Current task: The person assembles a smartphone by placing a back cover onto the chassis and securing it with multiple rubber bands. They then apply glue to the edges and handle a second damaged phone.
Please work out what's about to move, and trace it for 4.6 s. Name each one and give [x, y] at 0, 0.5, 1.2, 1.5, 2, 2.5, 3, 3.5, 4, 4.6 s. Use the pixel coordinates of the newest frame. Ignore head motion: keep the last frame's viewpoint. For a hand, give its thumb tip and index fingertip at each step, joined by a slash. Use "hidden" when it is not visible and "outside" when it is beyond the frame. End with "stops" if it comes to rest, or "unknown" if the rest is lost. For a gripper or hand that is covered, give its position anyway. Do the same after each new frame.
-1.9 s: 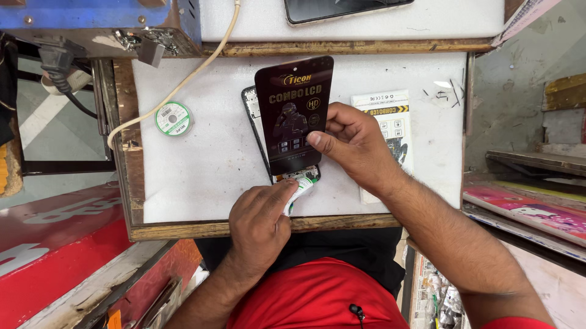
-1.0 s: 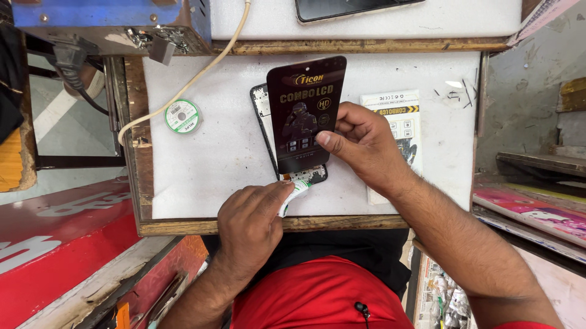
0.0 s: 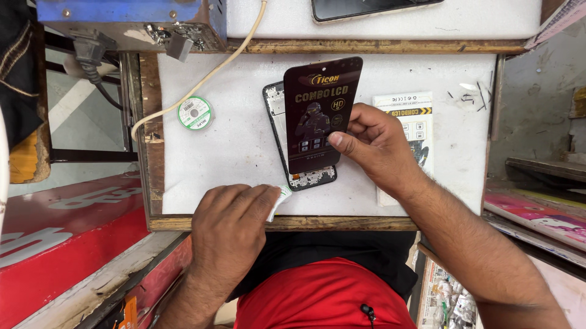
replacement LCD screen with printed black film and pink back: [320, 115] [318, 110] [309, 92] [291, 92] [300, 111] [296, 137] [313, 143] [376, 154] [427, 157] [413, 152]
dark smartphone chassis: [286, 135] [286, 135] [286, 135] hidden hidden hidden [303, 147] [319, 145] [308, 154] [304, 162]
white glue tube with green nozzle: [278, 202] [278, 195] [192, 132] [176, 152] stops
white Ticon LCD box: [406, 141] [406, 141] [406, 141] [406, 141] [406, 141] [406, 141] [406, 141] [406, 141] [415, 103] [490, 143]
left hand: [260, 203]/[272, 187] [254, 206]/[270, 185] [204, 132]/[168, 101] [263, 120]/[245, 64] [271, 96]/[266, 59] [265, 130]/[258, 105] [281, 146]/[275, 123] [285, 162]/[308, 92] [289, 187]/[293, 123] outside
right hand: [335, 138]/[328, 124] [335, 135]/[331, 122] [325, 108]/[319, 95] [306, 92]/[305, 80] [295, 155]/[328, 100] [324, 182]/[317, 129] [323, 187]/[357, 126] [349, 187]/[413, 125] [378, 182]/[439, 103] [373, 181]/[401, 114]

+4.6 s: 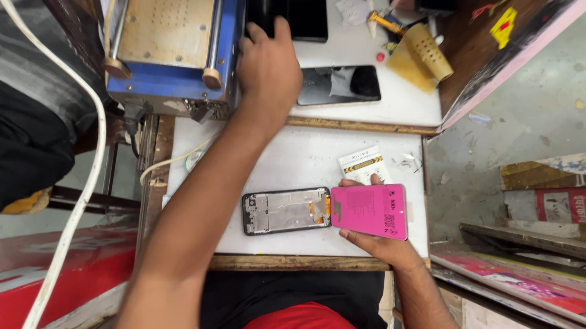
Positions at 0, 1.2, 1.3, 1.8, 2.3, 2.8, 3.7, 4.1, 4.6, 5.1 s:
replacement LCD screen with printed black film and pink back: [369, 210] [367, 210] [368, 210] [358, 210] [293, 215] [294, 215] [303, 215] stops
dark smartphone chassis: [287, 210] [287, 210] [287, 210] [287, 210] [287, 210] [292, 216] [302, 215] stops
left hand: [282, 55]/[275, 20] [245, 185]/[234, 196] [229, 198]/[223, 200] [228, 229]/[219, 230] [292, 266]/[296, 247] [288, 241]/[304, 207] [294, 245]/[299, 216] stops
right hand: [341, 234]/[358, 181] [341, 235]/[352, 189] [341, 235]/[349, 189] [335, 238]/[335, 202] [318, 240]/[320, 181] [311, 243]/[300, 186] [339, 244]/[339, 226] [339, 244]/[338, 226] [337, 247]/[336, 230] [337, 249]/[332, 231]

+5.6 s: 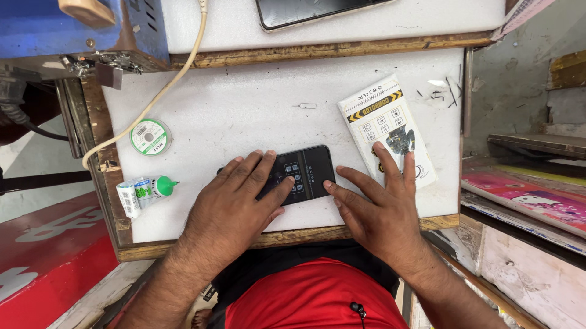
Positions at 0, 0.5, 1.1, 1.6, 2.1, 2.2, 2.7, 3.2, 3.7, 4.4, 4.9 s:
replacement LCD screen with printed black film and pink back: [288, 177] [292, 178] [322, 194] [324, 214] [320, 208] [324, 191] [337, 158] [329, 168] [296, 194] [296, 217] [296, 192]
dark smartphone chassis: [288, 177] [292, 177] [323, 192] [327, 213] [323, 206] [327, 189] [335, 160] [327, 168] [295, 190] [295, 218] [296, 190]
left hand: [284, 213]/[286, 180] [286, 213]/[289, 180] [324, 218]/[323, 195] [332, 221]/[333, 195] [333, 215]/[326, 187] [330, 202]/[315, 166] [294, 197]/[295, 177] [280, 197]/[282, 190] [236, 210]/[246, 193] [281, 232]/[278, 203] [305, 205]/[295, 185]
right hand: [338, 206]/[328, 189] [332, 208]/[330, 190] [337, 202]/[342, 168] [333, 227]/[328, 198] [325, 225]/[330, 188] [330, 205]/[334, 178] [388, 148]/[376, 124] [379, 161]/[370, 138] [340, 195]/[335, 177] [333, 217]/[309, 204] [308, 197]/[304, 172]

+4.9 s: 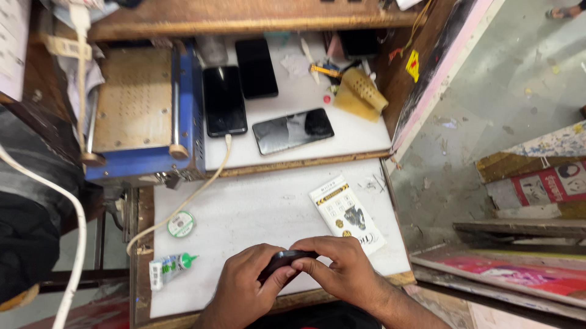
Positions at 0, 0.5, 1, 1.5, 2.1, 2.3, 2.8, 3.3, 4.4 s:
replacement LCD screen with printed black film and pink back: [286, 261] [272, 240] [273, 236] [273, 235] [276, 237] [275, 238] [275, 240] [273, 237] [274, 232]
dark smartphone chassis: [286, 259] [272, 240] [273, 236] [273, 235] [276, 237] [275, 238] [275, 240] [273, 237] [274, 232]
black smartphone: [359, 43] [359, 43] [345, 34] [262, 49] [264, 54] stops
pink card packet: [334, 47] [334, 47] [334, 47] [334, 47] [327, 37] [325, 34] [321, 28] [316, 33] [317, 45]
left hand: [293, 269]/[284, 256] [274, 208]/[276, 206] [274, 205]/[276, 203] [274, 204]/[275, 204] [278, 208]/[277, 209] stops
right hand: [295, 265]/[290, 247] [360, 69]/[358, 57] [346, 36]/[341, 33] [273, 55]/[274, 61] [331, 27]/[344, 33] [334, 29]/[343, 30] [331, 25]/[335, 17] [338, 25]/[345, 18] outside

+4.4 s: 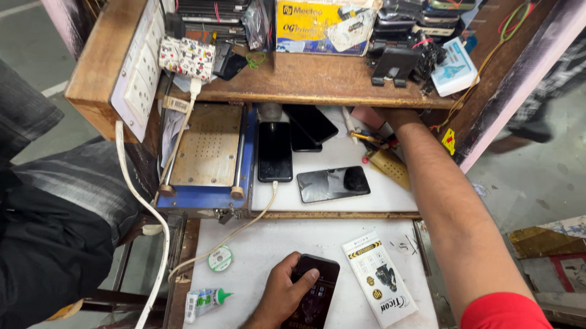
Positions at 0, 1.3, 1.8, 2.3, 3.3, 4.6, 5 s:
replacement LCD screen with printed black film and pink back: [311, 294] [307, 305] [301, 321] outside outside outside outside
dark smartphone chassis: [311, 294] [307, 305] [301, 321] outside outside outside outside
bunch of red rubber bands: hidden hidden [318, 199] [290, 267] stops
pink rubber band: hidden hidden hidden hidden [298, 299] outside [363, 320]
left hand: [317, 270]/[314, 270] [312, 277]/[310, 276] [302, 291]/[301, 286] [237, 327]/[241, 317] [261, 324]/[265, 311] outside outside
right hand: [383, 67]/[376, 69] [378, 80]/[384, 80] [330, 206]/[331, 197] [313, 272]/[308, 260] [307, 297]/[307, 297] outside outside/[341, 314]

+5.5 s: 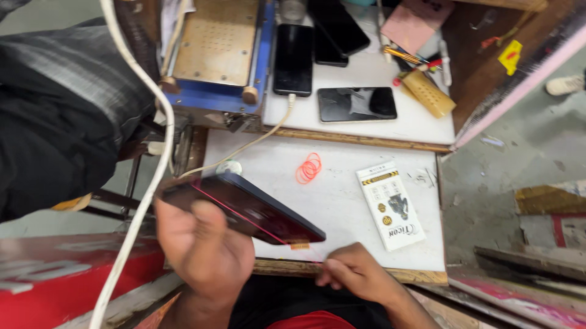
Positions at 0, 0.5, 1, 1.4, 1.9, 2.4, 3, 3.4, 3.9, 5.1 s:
replacement LCD screen with printed black film and pink back: [247, 208] [344, 258] [344, 234] [353, 265] [330, 237] [324, 210] [289, 238] [316, 235] [322, 229] [256, 226]
dark smartphone chassis: [251, 205] [346, 258] [344, 233] [353, 264] [330, 237] [324, 210] [289, 238] [316, 234] [322, 227] [256, 226]
pink rubber band: [243, 218] [359, 252] [363, 228] [358, 271] [332, 254] [318, 224] [275, 249] [307, 238] hidden [245, 232]
left hand: [205, 214]/[210, 187] [338, 259]/[334, 248] [346, 240]/[341, 228] [359, 252]/[352, 241] [317, 225]/[307, 191] [292, 238]/[277, 216] [287, 232]/[282, 226] [324, 243]/[314, 227] [317, 233]/[316, 222] [248, 216]/[242, 206]
right hand: [330, 263]/[327, 279] [431, 219]/[336, 208] [378, 245]/[355, 215] [419, 236]/[383, 241] [370, 209]/[361, 204] [363, 217]/[356, 202] [317, 243]/[314, 223] [336, 228]/[321, 225] [339, 227]/[325, 219] [308, 182]/[309, 176]

